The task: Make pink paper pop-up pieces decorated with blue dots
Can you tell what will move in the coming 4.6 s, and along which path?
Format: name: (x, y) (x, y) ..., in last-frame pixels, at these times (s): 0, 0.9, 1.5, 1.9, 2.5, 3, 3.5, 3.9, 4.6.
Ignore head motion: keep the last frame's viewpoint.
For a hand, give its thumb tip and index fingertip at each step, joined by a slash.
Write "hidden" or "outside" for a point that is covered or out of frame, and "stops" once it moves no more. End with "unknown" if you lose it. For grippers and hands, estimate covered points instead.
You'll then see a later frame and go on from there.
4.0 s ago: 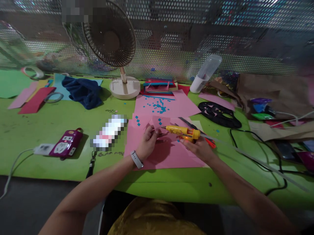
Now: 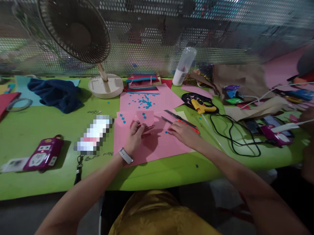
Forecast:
small blue paper dot: (166, 133) (166, 133) (165, 133) (150, 124) stops
right hand: (168, 132)/(167, 134) (168, 132)/(167, 133) (167, 132)/(166, 133) (152, 124)/(153, 125) stops

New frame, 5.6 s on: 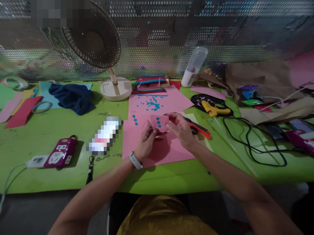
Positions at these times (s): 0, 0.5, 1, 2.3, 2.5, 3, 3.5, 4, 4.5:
pink paper piece with blue dots: (148, 121) (148, 123) (147, 125) (176, 85) (178, 80) (178, 81) (177, 86) stops
orange utility knife: (197, 127) (197, 127) (197, 127) (197, 127) (197, 127) (197, 127) (197, 127) (208, 121) (202, 118)
left hand: (159, 129)/(158, 129) (163, 131)/(162, 130) (162, 130)/(161, 132) (155, 127)/(158, 125) (156, 128)/(158, 126) (158, 128)/(160, 126) (163, 134)/(164, 129) (171, 161)/(167, 134) (170, 166)/(168, 137)
right hand: (165, 123)/(167, 116) (166, 122)/(166, 122) (165, 125)/(165, 125) (195, 89)/(195, 89) (194, 83)/(193, 83) (192, 84)/(190, 83) (174, 112)/(171, 109) (187, 125)/(184, 116) (183, 168)/(176, 146)

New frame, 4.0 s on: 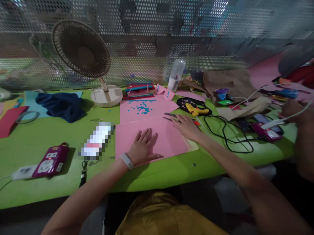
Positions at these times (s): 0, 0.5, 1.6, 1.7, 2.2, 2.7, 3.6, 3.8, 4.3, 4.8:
plain pink paper sheet: (151, 139) (151, 139) (152, 138) (151, 139) (147, 139) (146, 135) (146, 134) stops
left hand: (161, 158)/(157, 134) (161, 162)/(158, 137) (151, 157)/(159, 149) (153, 156)/(159, 153) (156, 163)/(161, 143) (155, 168)/(160, 144) (153, 171)/(156, 144) stops
right hand: (174, 125)/(171, 118) (173, 163)/(165, 144) (180, 133)/(171, 131) (180, 136)/(175, 135) (160, 127)/(168, 131) (158, 151)/(153, 137) (160, 155)/(154, 140) stops

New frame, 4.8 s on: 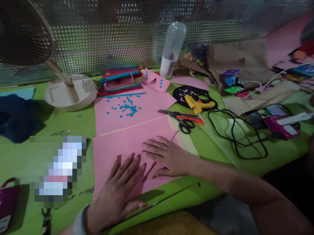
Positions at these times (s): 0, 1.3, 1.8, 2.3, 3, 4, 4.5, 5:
left hand: (146, 207)/(149, 167) (145, 210)/(147, 168) (146, 209)/(147, 167) (145, 205)/(147, 167) (144, 201)/(148, 167) (146, 209)/(148, 168) (147, 214)/(147, 170) (163, 209)/(159, 163)

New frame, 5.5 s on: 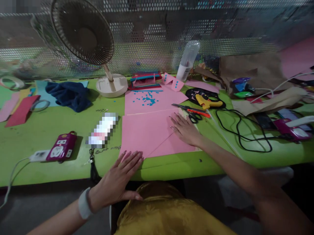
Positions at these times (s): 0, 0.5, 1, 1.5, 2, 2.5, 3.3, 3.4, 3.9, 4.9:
plain pink paper sheet: (149, 132) (148, 128) (155, 127) (155, 126) (156, 87) (157, 145) (160, 131) (161, 129) (160, 129) (161, 126)
left hand: (141, 201)/(146, 159) (147, 173)/(149, 146) (149, 139)/(145, 121) (156, 147)/(154, 128) (135, 114)/(113, 90) (139, 142)/(145, 138) (142, 145)/(138, 150) (142, 140)/(134, 147) (144, 134)/(135, 140) (166, 159)/(170, 136)
right hand: (173, 128)/(170, 118) (169, 129)/(168, 116) (167, 118)/(169, 116) (156, 112)/(160, 110) (177, 89)/(180, 84) (180, 140)/(175, 143) (182, 139)/(179, 139) (180, 134)/(183, 139) (177, 130)/(186, 135) (175, 128)/(181, 130)

